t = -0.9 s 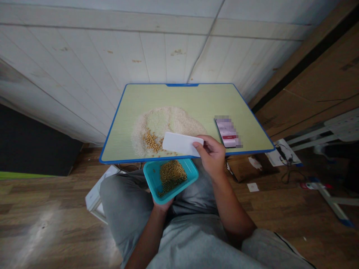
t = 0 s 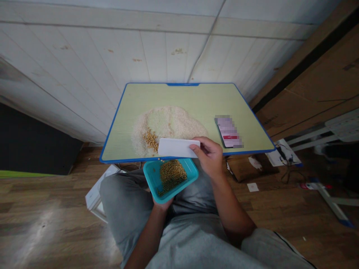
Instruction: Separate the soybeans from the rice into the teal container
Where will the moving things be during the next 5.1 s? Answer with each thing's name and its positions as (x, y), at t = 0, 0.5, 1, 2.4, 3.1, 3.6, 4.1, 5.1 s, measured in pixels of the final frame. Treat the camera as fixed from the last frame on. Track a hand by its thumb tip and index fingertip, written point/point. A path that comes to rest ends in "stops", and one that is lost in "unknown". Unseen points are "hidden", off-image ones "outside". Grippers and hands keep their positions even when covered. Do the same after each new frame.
white plastic scraper card: (179, 148) (188, 144) (179, 148) (181, 145) (175, 148) (176, 148) (176, 148) (187, 139)
right hand: (189, 145)/(189, 144) (200, 142)/(199, 141) (189, 146)/(188, 146) (191, 144)/(190, 143) (184, 146)/(183, 146) (186, 146)/(185, 146) (186, 147)/(185, 145) (197, 138)/(197, 136)

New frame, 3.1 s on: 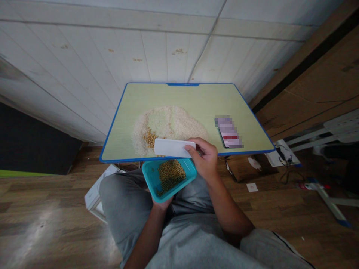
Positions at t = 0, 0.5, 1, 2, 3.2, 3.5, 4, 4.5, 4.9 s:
white plastic scraper card: (175, 148) (176, 148) (176, 148) (187, 138) (176, 147) (175, 150) (183, 142) (178, 144) (188, 137)
right hand: (185, 146)/(183, 146) (187, 146)/(185, 146) (187, 146)/(186, 145) (197, 138)/(197, 136) (186, 143)/(185, 143) (185, 146)/(184, 146) (194, 139)/(195, 139) (188, 142)/(187, 141) (199, 136)/(197, 136)

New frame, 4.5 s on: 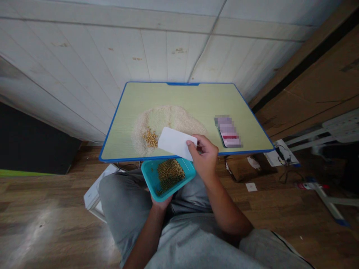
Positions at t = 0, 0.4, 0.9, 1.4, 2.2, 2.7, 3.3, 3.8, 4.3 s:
white plastic scraper card: (177, 143) (188, 137) (191, 135) (189, 135) (189, 135) (188, 137) (185, 140) stops
right hand: (188, 141)/(187, 140) (198, 136)/(197, 135) (201, 135)/(200, 134) (200, 136)/(200, 134) (200, 136)/(198, 134) (198, 137)/(197, 136) (195, 139)/(194, 138) stops

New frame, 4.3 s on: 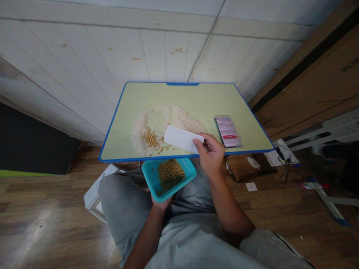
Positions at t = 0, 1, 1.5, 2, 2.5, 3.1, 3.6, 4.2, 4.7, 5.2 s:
white plastic scraper card: (184, 140) (177, 146) (179, 143) (177, 142) (174, 145) (170, 146) (168, 148) (167, 148) (167, 151) (185, 137)
right hand: (195, 139)/(194, 137) (187, 143)/(186, 142) (189, 142)/(188, 140) (187, 141)/(186, 140) (184, 143)/(183, 143) (179, 144)/(178, 144) (178, 146)/(177, 145) (177, 145)/(175, 146) (177, 147)/(176, 148) (196, 137)/(196, 136)

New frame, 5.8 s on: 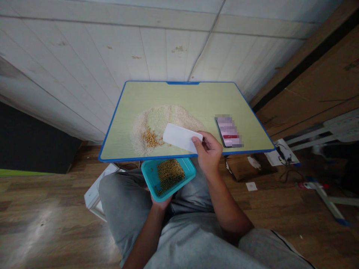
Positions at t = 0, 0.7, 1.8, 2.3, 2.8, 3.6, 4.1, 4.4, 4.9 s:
white plastic scraper card: (182, 138) (179, 141) (176, 145) (176, 145) (174, 147) (174, 143) (174, 144) (169, 147) (167, 148)
right hand: (192, 138)/(192, 136) (189, 139)/(188, 138) (186, 142)/(186, 141) (186, 142)/(185, 141) (184, 144)/(184, 143) (185, 141)/(183, 140) (184, 142)/(182, 142) (179, 144)/(178, 144) (178, 146)/(177, 146)

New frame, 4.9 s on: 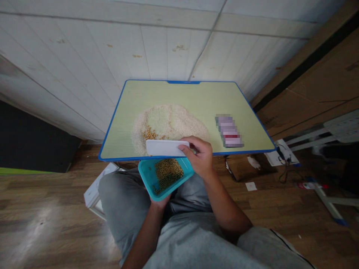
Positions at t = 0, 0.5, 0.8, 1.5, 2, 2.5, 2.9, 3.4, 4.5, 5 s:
white plastic scraper card: (167, 148) (171, 145) (166, 148) (168, 148) (190, 132) (194, 128) (184, 131) (183, 131) (183, 117) (177, 121)
right hand: (178, 145)/(177, 146) (182, 143)/(181, 142) (177, 146)/(176, 146) (179, 145)/(178, 146) (202, 132)/(203, 131) (203, 128)/(203, 128) (195, 130)/(194, 129) (193, 130)/(192, 129) (191, 116)/(188, 114) (186, 119)/(184, 117)

